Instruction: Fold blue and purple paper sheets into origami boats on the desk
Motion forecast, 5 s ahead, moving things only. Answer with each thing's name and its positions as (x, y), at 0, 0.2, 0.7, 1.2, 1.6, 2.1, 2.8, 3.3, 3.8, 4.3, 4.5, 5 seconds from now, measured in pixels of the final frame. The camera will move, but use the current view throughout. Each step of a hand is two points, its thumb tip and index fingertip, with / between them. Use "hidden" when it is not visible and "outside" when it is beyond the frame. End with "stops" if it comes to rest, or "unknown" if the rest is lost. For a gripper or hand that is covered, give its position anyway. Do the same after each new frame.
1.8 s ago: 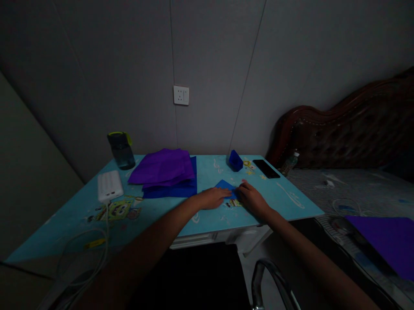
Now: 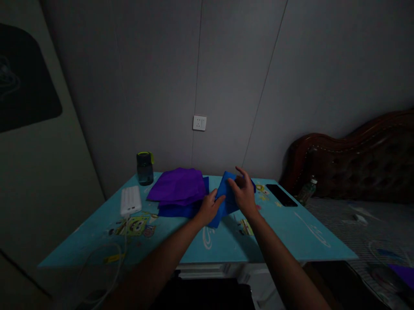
light blue folded paper: (224, 196) (220, 195) (220, 196) (220, 199) (221, 200) (222, 207) (225, 211) (230, 218) (230, 219) (218, 199) (210, 192) (209, 186)
left hand: (225, 196)/(224, 197) (221, 195)/(221, 194) (222, 201)/(221, 201) (222, 201)/(222, 199) (223, 203)/(223, 202) (224, 205)/(225, 206) (227, 206)/(228, 205) (232, 212)/(234, 211) (232, 213)/(234, 210) (216, 194)/(219, 192) (205, 188)/(207, 188) (216, 195)/(217, 192)
right hand: (231, 180)/(236, 168) (228, 187)/(228, 177) (222, 189)/(223, 180) (220, 189)/(218, 189) (222, 187)/(225, 179) (223, 189)/(223, 183) (223, 187)/(228, 197) (224, 191)/(240, 202) (225, 187)/(239, 200) (230, 184)/(228, 185) (226, 202)/(223, 193) (226, 202)/(226, 195)

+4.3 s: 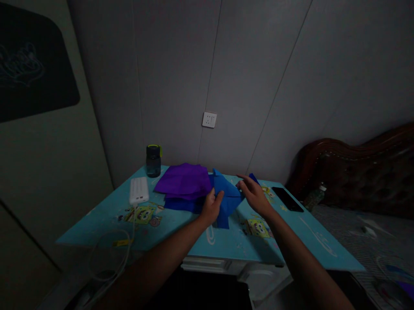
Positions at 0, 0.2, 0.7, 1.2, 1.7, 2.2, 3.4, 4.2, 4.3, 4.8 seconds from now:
light blue folded paper: (225, 197) (217, 189) (217, 183) (217, 184) (217, 186) (217, 185) (221, 184) (216, 190) stops
left hand: (224, 191)/(225, 190) (213, 185)/(215, 185) (224, 192)/(224, 190) (227, 195)/(228, 193) (227, 196)/(228, 193) (227, 196)/(227, 191) (223, 191)/(223, 188) (205, 195)/(206, 186) (203, 194)/(205, 186) (205, 203)/(204, 186)
right hand: (239, 183)/(236, 184) (233, 200)/(230, 191) (233, 200)/(232, 194) (238, 199)/(245, 191) (239, 199)/(244, 192) (240, 201)/(243, 199) (236, 196)/(233, 199) (236, 196)/(233, 194) stops

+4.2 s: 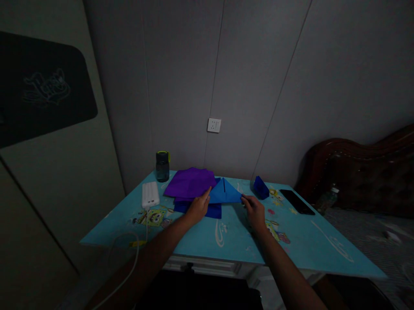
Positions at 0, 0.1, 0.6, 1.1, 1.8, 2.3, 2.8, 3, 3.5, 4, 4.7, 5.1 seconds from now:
light blue folded paper: (223, 193) (223, 193) (222, 194) (221, 190) (224, 190) (222, 189) (221, 188) (217, 187) (212, 183) (216, 186) (222, 201) (220, 205)
left hand: (212, 198)/(213, 189) (210, 197)/(212, 189) (212, 206)/(211, 189) (203, 199)/(205, 186) (209, 203)/(211, 188) (206, 197)/(208, 189) (207, 195)/(208, 188) (207, 195)/(209, 189) (213, 198)/(216, 191) (214, 198)/(216, 193) (218, 208)/(218, 206) (218, 206)/(217, 210)
right hand: (243, 199)/(240, 196) (242, 199)/(239, 196) (243, 202)/(239, 195) (243, 202)/(238, 194) (244, 200)/(240, 194) (242, 198)/(239, 194) (239, 191)/(238, 187) (232, 192)/(230, 186) (216, 205)/(210, 192) (223, 194)/(224, 190) (229, 195)/(227, 198) (222, 198)/(221, 200)

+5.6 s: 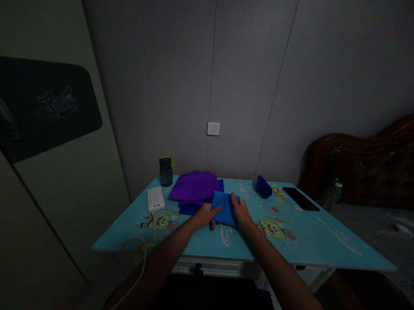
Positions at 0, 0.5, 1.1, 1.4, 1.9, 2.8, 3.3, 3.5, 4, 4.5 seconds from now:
light blue folded paper: (224, 208) (224, 208) (223, 205) (217, 194) (215, 189) (217, 191) (218, 191) (219, 191) (219, 194) (220, 200)
left hand: (222, 208)/(221, 216) (222, 208)/(221, 217) (220, 204)/(218, 212) (214, 197)/(216, 204) (213, 195)/(217, 200) (214, 199)/(216, 197) (207, 194)/(205, 185) (210, 195)/(205, 185) (214, 200)/(213, 191) (215, 202)/(213, 199)
right hand: (229, 195)/(229, 204) (239, 192)/(235, 208) (236, 193)/(231, 206) (227, 198)/(223, 210) (227, 201)/(221, 198) (226, 205)/(222, 196) (227, 203)/(223, 195) (228, 201)/(224, 194) (229, 200)/(226, 197) (231, 197)/(230, 196)

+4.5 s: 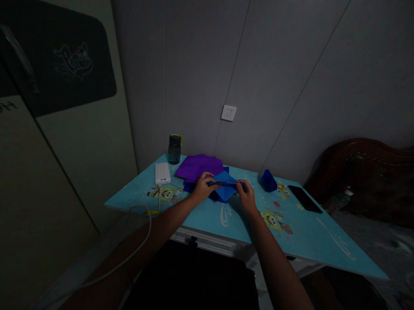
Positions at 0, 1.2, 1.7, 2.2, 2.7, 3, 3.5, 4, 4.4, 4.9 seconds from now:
light blue folded paper: (225, 185) (226, 186) (226, 188) (227, 187) (225, 180) (227, 180) (226, 178) (223, 179) (219, 179) (219, 177)
left hand: (220, 186)/(218, 183) (219, 182)/(214, 169) (221, 183)/(224, 182) (221, 183)/(223, 183) (216, 178)/(216, 175) (216, 177)/(217, 179) (216, 178)/(215, 176) (215, 176)/(210, 172) (215, 177)/(214, 173) (214, 176)/(215, 173)

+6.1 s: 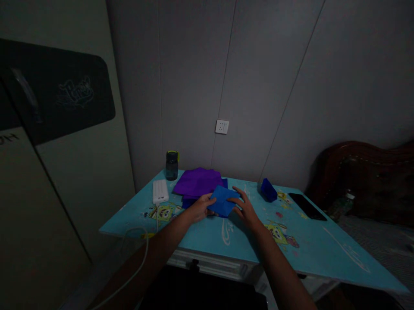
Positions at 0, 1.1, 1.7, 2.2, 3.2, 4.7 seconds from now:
light blue folded paper: (223, 201) (225, 198) (226, 196) (222, 203) (221, 204) (236, 193)
left hand: (218, 198)/(220, 196) (222, 202)/(224, 199) (221, 199)/(225, 199) (221, 198)/(221, 200) (221, 197)/(219, 202) (230, 204)/(231, 188)
right hand: (232, 206)/(227, 200) (233, 198)/(232, 200) (238, 196)/(235, 205) (234, 199)/(231, 210) (235, 200)/(232, 216) (239, 194)/(235, 208)

